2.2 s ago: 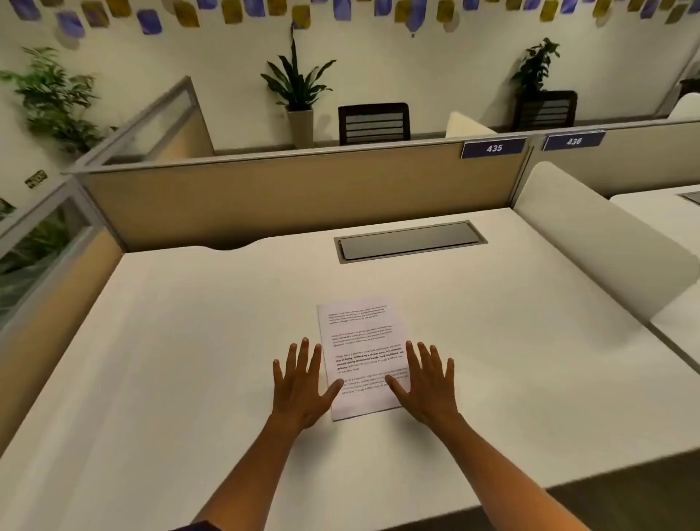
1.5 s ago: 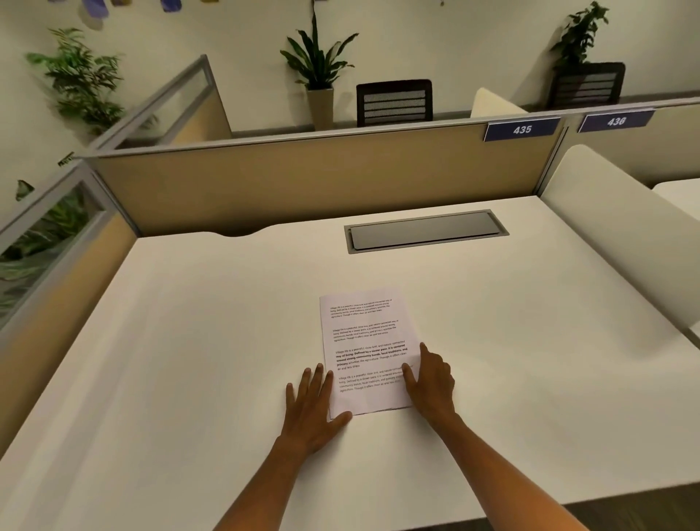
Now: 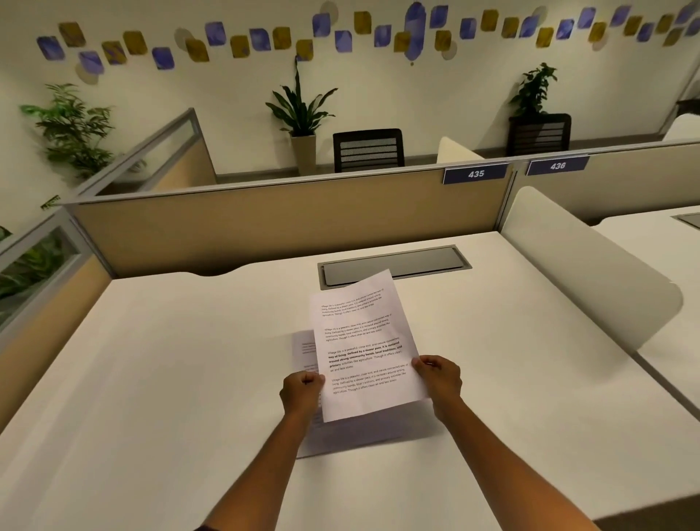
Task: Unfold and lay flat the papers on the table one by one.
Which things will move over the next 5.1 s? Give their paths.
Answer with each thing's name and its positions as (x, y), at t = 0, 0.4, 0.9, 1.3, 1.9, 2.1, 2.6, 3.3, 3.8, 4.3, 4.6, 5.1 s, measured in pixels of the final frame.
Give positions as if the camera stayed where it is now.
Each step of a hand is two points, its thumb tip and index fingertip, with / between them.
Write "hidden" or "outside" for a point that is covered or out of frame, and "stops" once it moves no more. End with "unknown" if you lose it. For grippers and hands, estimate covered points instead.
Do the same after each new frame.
white printed paper sheet: (364, 345) (415, 344) (449, 355) (449, 358) (455, 357) stops
white printed paper sheet: (307, 359) (307, 359) (307, 359) (307, 359) (307, 359) (307, 359) (307, 359) (323, 376) (332, 376) (342, 367) (330, 352) (264, 363)
left hand: (323, 380)/(326, 383) (375, 366)/(378, 372) (416, 370)/(416, 374) (422, 377)/(417, 379) (360, 369)/(353, 372) (332, 380)/(322, 381) (320, 395)/(302, 383) (315, 403)/(297, 381) (313, 399)/(296, 379) (311, 391)/(296, 378) (301, 374)/(298, 376) (230, 382)/(229, 383)
right hand: (414, 361)/(415, 363) (466, 358)/(467, 359) (500, 363)/(500, 362) (505, 370)/(504, 370) (430, 363)/(431, 354) (406, 372)/(408, 363) (373, 386)/(386, 371) (359, 366)/(366, 378) (377, 369)/(384, 371) (388, 358)/(389, 357) (376, 348)/(380, 349) (314, 358)/(316, 354)

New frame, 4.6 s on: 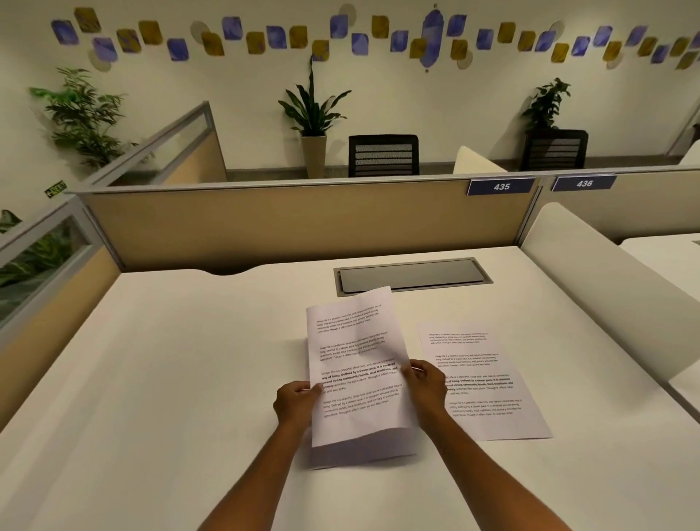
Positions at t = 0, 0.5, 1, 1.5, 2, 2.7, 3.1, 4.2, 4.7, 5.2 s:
white printed paper sheet: (359, 368) (290, 375) (233, 395) (219, 407) stops
white printed paper sheet: (363, 452) (363, 452) (363, 452) (363, 452) (363, 452) (363, 452) (344, 391) (349, 391) (347, 370) (399, 377)
left hand: (322, 387)/(318, 389) (247, 393)/(246, 393) (186, 415)/(183, 415) (177, 423)/(170, 420) (215, 393)/(207, 386) (325, 406)/(316, 382) (326, 414)/(318, 392) (323, 407)/(308, 378) (311, 375)/(307, 382) (356, 372)/(351, 386)
right hand: (402, 364)/(405, 365) (336, 371)/(337, 366) (283, 390)/(291, 380) (278, 406)/(283, 395) (306, 383)/(311, 376) (378, 388)/(398, 377) (372, 374)/(391, 369) (389, 392)/(397, 392) (387, 372)/(392, 373) (447, 396)/(446, 388)

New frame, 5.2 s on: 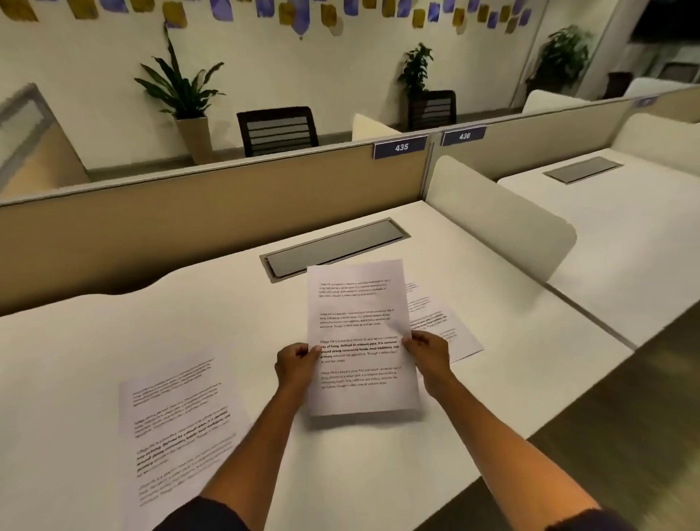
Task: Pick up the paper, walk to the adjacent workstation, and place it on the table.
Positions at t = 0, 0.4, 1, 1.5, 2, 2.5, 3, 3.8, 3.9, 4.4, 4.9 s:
white printed paper sheet: (361, 339) (468, 345) (687, 380) outside outside outside outside (663, 211) (654, 208) (639, 214) (634, 215)
left hand: (318, 348)/(317, 363) (422, 345)/(418, 356) (632, 361)/(625, 369) outside outside outside outside (661, 207)/(658, 211) (654, 205)/(652, 209) (645, 211)/(645, 211) (645, 211)/(628, 208)
right hand: (405, 343)/(402, 337) (516, 361)/(512, 356) outside outside outside outside outside (695, 202)/(692, 202) (684, 197)/(681, 198) (665, 201)/(662, 201) (668, 198)/(662, 197)

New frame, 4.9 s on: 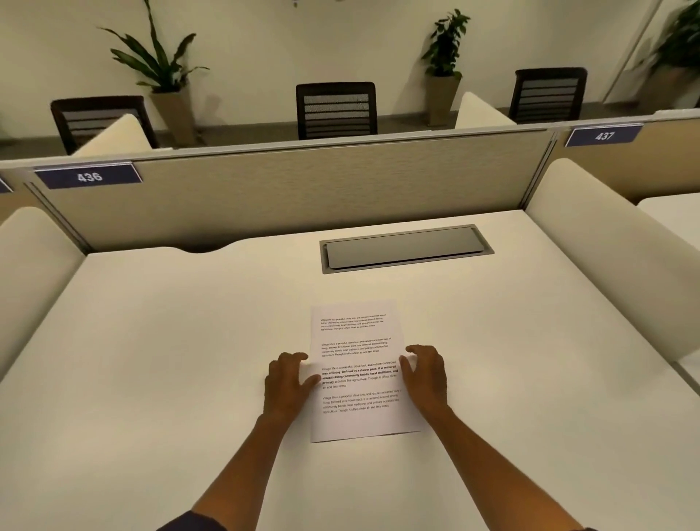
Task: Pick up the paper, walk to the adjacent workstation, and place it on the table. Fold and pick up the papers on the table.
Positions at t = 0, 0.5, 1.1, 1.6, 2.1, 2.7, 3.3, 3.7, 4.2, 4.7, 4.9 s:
left hand: (318, 378)/(304, 359) (332, 395)/(317, 363) (320, 388)/(298, 356) (207, 453)/(161, 424) outside outside outside outside outside outside outside
right hand: (404, 360)/(409, 351) (390, 376)/(395, 359) (375, 367)/(389, 338) (242, 409)/(260, 357) outside outside outside outside outside outside outside

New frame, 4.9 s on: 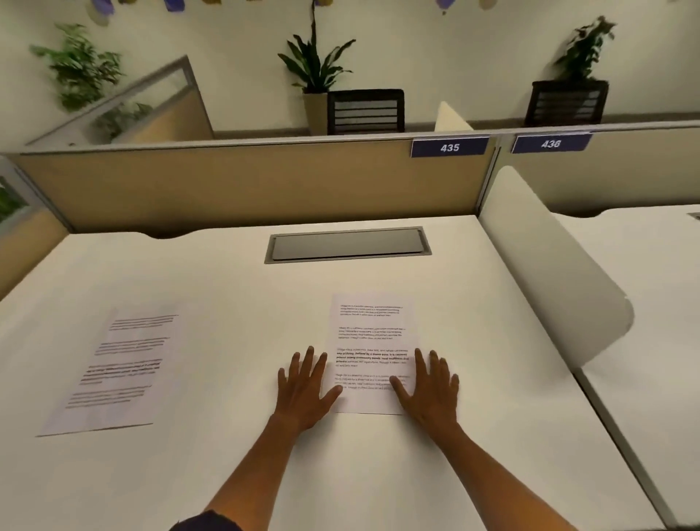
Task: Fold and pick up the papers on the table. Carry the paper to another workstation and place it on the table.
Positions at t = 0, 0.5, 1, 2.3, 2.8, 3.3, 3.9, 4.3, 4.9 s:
white printed paper sheet: (372, 349) (369, 351) (363, 343) (395, 365) (535, 426) outside outside outside outside
left hand: (339, 384)/(322, 351) (340, 394)/(331, 361) (340, 392)/(333, 360) (349, 362)/(340, 341) (477, 407)/(475, 416) outside outside outside outside
right hand: (395, 376)/(421, 350) (392, 366)/(419, 346) (398, 330)/(416, 334) (424, 382)/(433, 382) (576, 476)/(582, 473) outside outside outside outside

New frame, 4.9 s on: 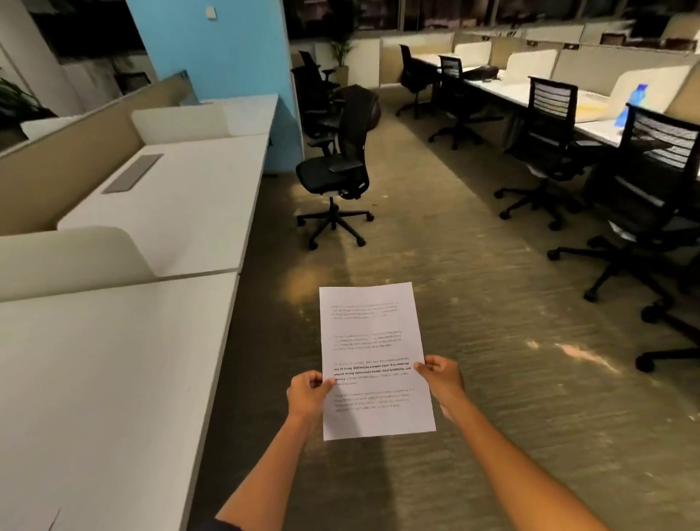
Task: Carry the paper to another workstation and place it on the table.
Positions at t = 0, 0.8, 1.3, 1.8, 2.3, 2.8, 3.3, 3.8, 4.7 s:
white printed paper sheet: (374, 360) (365, 211) (335, 180) (297, 157) (251, 152) (209, 163) (201, 167) stops
left hand: (334, 383)/(333, 392) (342, 225)/(339, 232) (317, 192)/(318, 194) (285, 169)/(287, 169) (241, 166)/(243, 167) (206, 175)/(206, 177) (204, 177)/(200, 178) (210, 176)/(191, 180) (211, 172)/(193, 175)
right hand: (416, 370)/(417, 367) (391, 215)/(391, 216) (357, 185)/(357, 186) (314, 158)/(313, 159) (266, 151)/(264, 152) (217, 158)/(216, 160) (207, 164)/(205, 165) (211, 166)/(204, 166) (212, 160)/(199, 160)

